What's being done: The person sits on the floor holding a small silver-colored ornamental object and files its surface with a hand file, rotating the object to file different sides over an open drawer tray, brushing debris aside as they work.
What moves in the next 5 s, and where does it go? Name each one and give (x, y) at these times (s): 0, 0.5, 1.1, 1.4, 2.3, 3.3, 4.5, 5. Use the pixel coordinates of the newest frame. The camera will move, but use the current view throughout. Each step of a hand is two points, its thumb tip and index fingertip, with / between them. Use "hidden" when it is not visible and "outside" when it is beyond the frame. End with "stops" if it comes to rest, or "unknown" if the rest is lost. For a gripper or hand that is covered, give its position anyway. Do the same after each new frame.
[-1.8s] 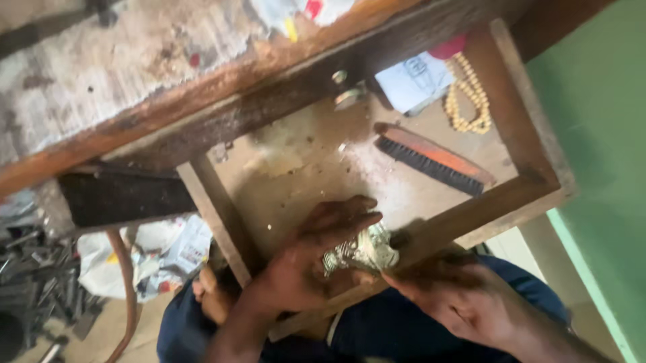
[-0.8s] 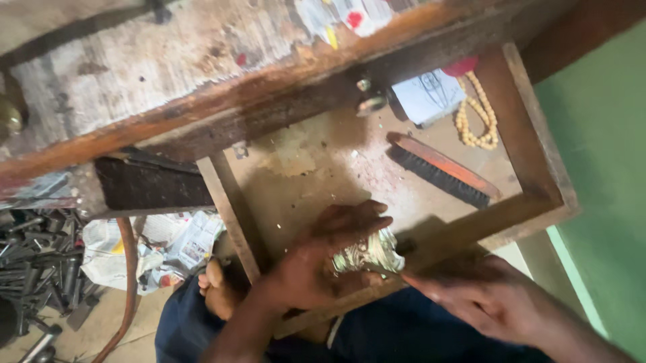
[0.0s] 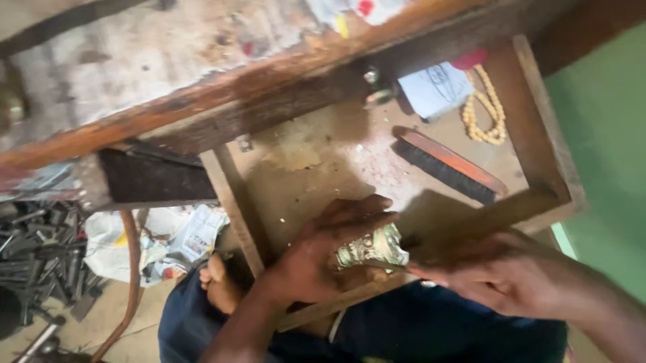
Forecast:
metal hand file: (392, 266) (407, 284) (399, 269) (399, 273) (398, 274) (396, 271) (386, 262) (386, 259)
right hand: (437, 292)/(406, 271) (437, 318)/(424, 287) (421, 300)/(412, 278) (419, 304)/(410, 282) (413, 300)/(407, 282) (420, 300)/(412, 286) (433, 289)/(418, 273) (428, 292)/(415, 274)

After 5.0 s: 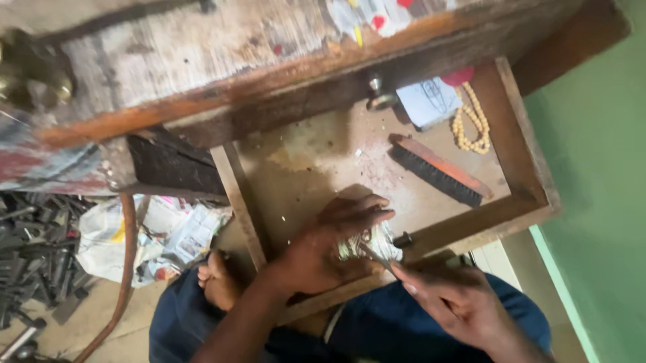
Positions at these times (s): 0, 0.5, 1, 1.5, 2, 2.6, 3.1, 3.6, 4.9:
metal hand file: (381, 260) (387, 259) (384, 257) (380, 257) (393, 274) (394, 281) (394, 274) (440, 276) (373, 259)
right hand: (419, 293)/(407, 275) (427, 289)/(414, 274) (433, 282)/(414, 266) (440, 276)/(416, 268) (413, 301)/(407, 277) (408, 295)/(402, 275) (405, 289)/(397, 270) (448, 305)/(452, 273) (388, 292)/(382, 272)

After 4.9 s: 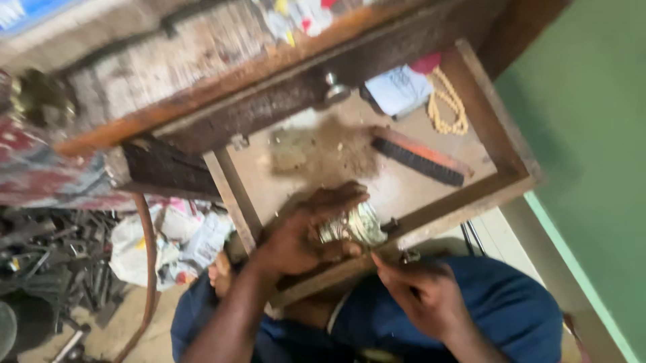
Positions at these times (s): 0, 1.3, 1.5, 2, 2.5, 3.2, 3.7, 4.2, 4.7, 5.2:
metal hand file: (370, 250) (364, 244) (395, 236) (369, 248) (361, 243) (372, 246) (437, 230) (416, 219) (402, 207) (395, 198)
left hand: (357, 256)/(366, 198) (357, 257)/(366, 197) (358, 255)/(367, 197) (359, 257)/(368, 199) (358, 253)/(364, 196) (359, 252)/(368, 196) (360, 251)/(370, 194) (366, 248)/(374, 190) (368, 258)/(359, 169) (355, 253)/(337, 182)
right hand: (388, 281)/(380, 262) (405, 270)/(386, 250) (420, 254)/(402, 233) (395, 277)/(385, 258) (395, 272)/(380, 255) (399, 275)/(385, 257) (485, 251)/(453, 228) (408, 251)/(419, 209) (396, 236)/(403, 194) (382, 220)/(389, 179)

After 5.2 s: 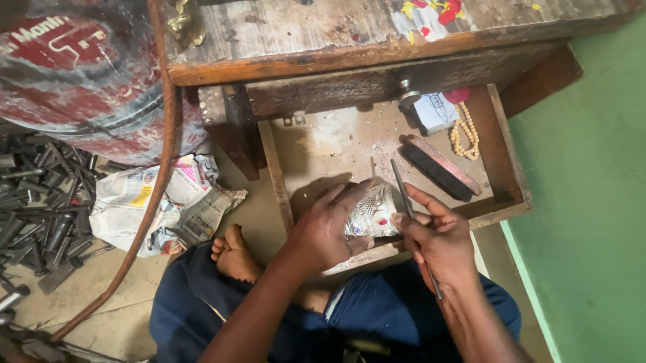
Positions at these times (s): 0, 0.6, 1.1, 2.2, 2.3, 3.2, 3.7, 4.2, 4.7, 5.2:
silver ornamental crown: (373, 215) (371, 210) (372, 211) (355, 225) stops
metal hand file: (408, 205) (403, 187) (399, 186) (385, 253) (379, 253) (357, 244) (356, 245) (356, 256) (357, 244) (410, 231)
left hand: (368, 245)/(367, 178) (371, 231)/(369, 184) (375, 237)/(366, 178) (357, 230)/(362, 197) (361, 234)/(365, 202) (359, 226)/(363, 202) (351, 234)/(360, 205) (356, 233)/(360, 207) (356, 231)/(361, 205) (355, 231)/(355, 194)
right hand: (396, 221)/(403, 188) (395, 202)/(396, 173) (393, 204)/(393, 175) (395, 290)/(395, 265) (390, 290)/(390, 266) (368, 281)/(368, 257) (358, 277)/(362, 254) (364, 282)/(351, 271) (362, 273)/(350, 265) (426, 269)/(419, 247)

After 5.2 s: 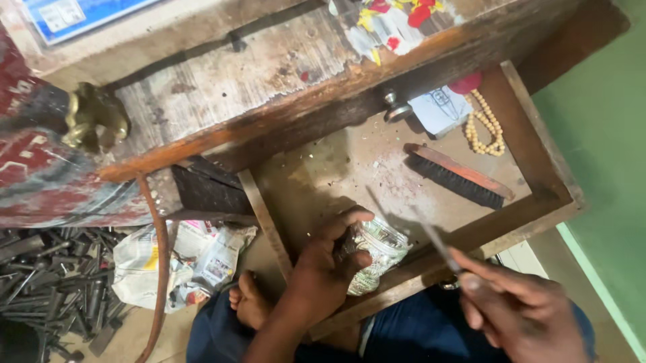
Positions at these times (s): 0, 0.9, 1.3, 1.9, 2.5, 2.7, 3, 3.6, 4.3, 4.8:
metal hand file: (437, 242) (376, 273) (383, 270) (377, 269) (364, 251) (360, 244) (444, 230) (371, 262) stops
left hand: (371, 259)/(365, 216) (371, 264)/(352, 211) (369, 262)/(354, 205) (376, 263)/(354, 207) (370, 261)/(355, 208) (373, 262)/(360, 211) (371, 261)/(344, 198) (367, 262)/(341, 201) (375, 260)/(353, 205) (375, 264)/(355, 205)
right hand: (462, 285)/(450, 259) (401, 301)/(392, 276) (415, 301)/(405, 278) (400, 312)/(393, 286) (407, 305)/(398, 283) (403, 293)/(389, 271) (473, 281)/(454, 245) (393, 303)/(389, 282) (411, 303)/(397, 280) (407, 305)/(397, 284)

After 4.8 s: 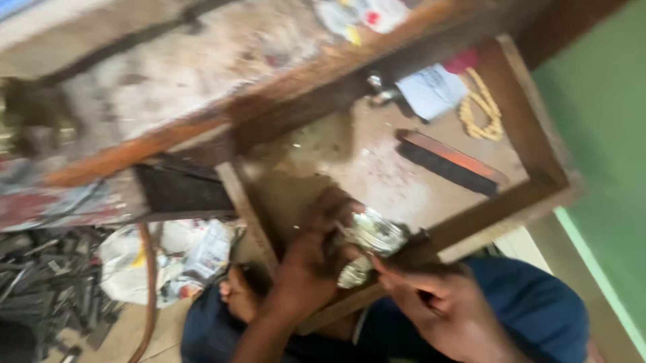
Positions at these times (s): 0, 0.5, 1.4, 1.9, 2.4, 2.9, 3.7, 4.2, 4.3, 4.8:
silver ornamental crown: (367, 243) (369, 243) (365, 243) (365, 244) (369, 243) (370, 242) (365, 236) (363, 233) (357, 232) (343, 223)
metal hand file: (362, 248) (362, 245) (383, 230) (367, 251) (374, 255) (382, 266) (416, 256) (385, 186) (378, 179) (390, 175)
left hand: (367, 255)/(345, 194) (364, 254)/(341, 188) (363, 247)/(337, 185) (365, 249)/(334, 184) (363, 248)/(345, 193) (361, 249)/(339, 187) (350, 230)/(354, 195) (351, 230)/(360, 198) (345, 228)/(354, 196) (323, 238)/(332, 203)
right hand: (400, 294)/(390, 273) (394, 292)/(387, 274) (408, 266)/(401, 248) (389, 292)/(384, 270) (394, 294)/(381, 271) (408, 302)/(396, 279) (438, 292)/(428, 268) (383, 222)/(383, 174) (379, 215)/(373, 168) (384, 201)/(387, 163)

